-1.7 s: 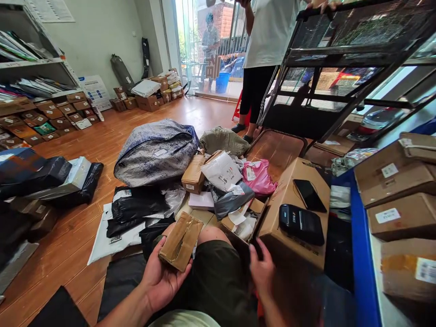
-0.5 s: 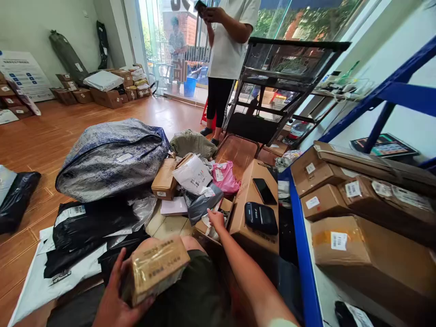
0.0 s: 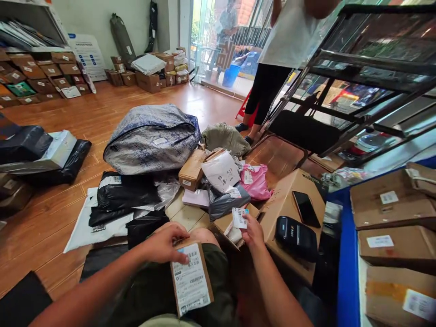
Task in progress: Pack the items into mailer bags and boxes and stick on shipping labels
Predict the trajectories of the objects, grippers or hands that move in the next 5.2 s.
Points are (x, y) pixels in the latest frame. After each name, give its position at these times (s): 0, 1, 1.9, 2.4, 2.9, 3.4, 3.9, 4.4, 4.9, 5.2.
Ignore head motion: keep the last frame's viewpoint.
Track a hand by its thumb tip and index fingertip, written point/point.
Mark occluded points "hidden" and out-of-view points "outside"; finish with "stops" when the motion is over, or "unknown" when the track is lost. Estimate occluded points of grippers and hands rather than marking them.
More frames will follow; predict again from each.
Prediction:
small brown cardboard box: (191, 279) (190, 289) (190, 289) (190, 289) (190, 289) (190, 289) (190, 289) (190, 289) (190, 289) (187, 281)
white shipping label with blue corner: hidden (208, 248) (202, 291) (197, 262) (186, 262) (210, 246) (203, 269) (189, 271) (190, 269) (189, 273)
white label backing paper: hidden hidden hidden hidden hidden (173, 249) (180, 228) (186, 226) (184, 224) (168, 209)
left hand: (180, 255)/(185, 233) (182, 265)/(180, 261) (185, 267)/(184, 274) (180, 274)/(178, 280) (183, 283)/(182, 290) (153, 253)/(149, 255) (168, 220)/(169, 215) (180, 220)/(183, 216) (178, 214)/(181, 211) (169, 197)/(170, 197)

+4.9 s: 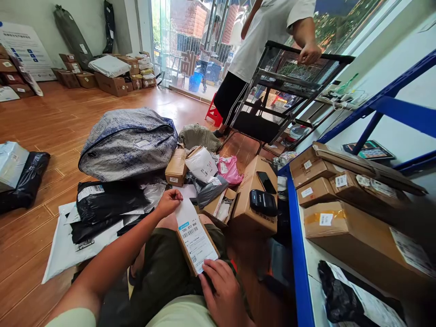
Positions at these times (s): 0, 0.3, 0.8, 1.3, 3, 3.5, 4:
small brown cardboard box: (199, 249) (199, 248) (199, 247) (197, 245) (125, 195) (142, 188) (142, 188)
white shipping label with blue corner: (197, 243) (197, 246) (198, 245) (196, 243) (134, 194) (139, 187) hidden
white label backing paper: (185, 210) (169, 200) hidden hidden hidden hidden hidden
clear plastic garment bag: (154, 193) (154, 193) (154, 193) (154, 193) (154, 193) (162, 193) (140, 183)
left hand: (178, 202)/(180, 200) (168, 190)/(169, 190) (200, 217)/(189, 229) (199, 216)/(195, 225) (132, 186)/(127, 188) (164, 178)/(162, 177) (132, 162)/(133, 169)
right hand: (206, 275)/(201, 267) (205, 281)/(200, 271) (202, 285)/(194, 267) (199, 280)/(194, 265) unknown

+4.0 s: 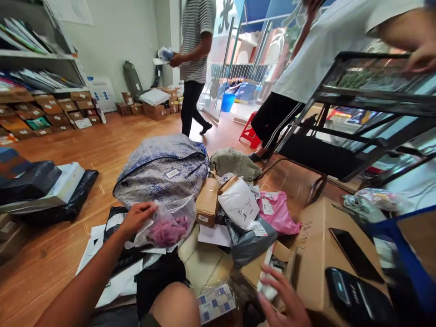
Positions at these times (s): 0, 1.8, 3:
clear plastic garment bag: (163, 226) (242, 288) (233, 284)
pink garment: (168, 230) hidden (252, 312)
left hand: (157, 206)/(158, 213) (296, 272)/(287, 269) (195, 257)/(191, 260)
right hand: (261, 292)/(259, 279) outside (271, 265)/(264, 254)

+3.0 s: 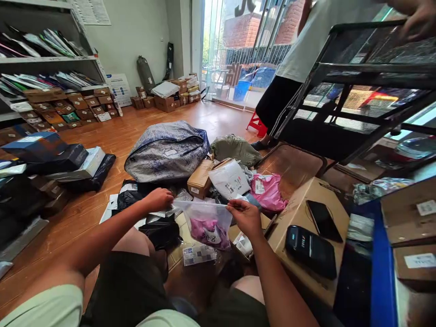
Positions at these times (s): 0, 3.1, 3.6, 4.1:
clear plastic garment bag: (204, 224) (198, 223) (191, 214) (187, 200)
pink garment: (208, 233) (189, 222) (193, 208) (194, 201)
left hand: (176, 201)/(172, 203) (179, 207)/(183, 211) (170, 190)/(176, 197) (162, 182)/(166, 182)
right hand: (225, 205)/(226, 202) (222, 200)/(199, 208) unknown

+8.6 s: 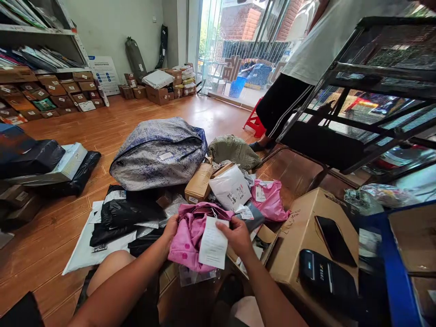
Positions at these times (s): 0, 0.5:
right hand: (217, 223)/(217, 220) (190, 257)/(191, 223)

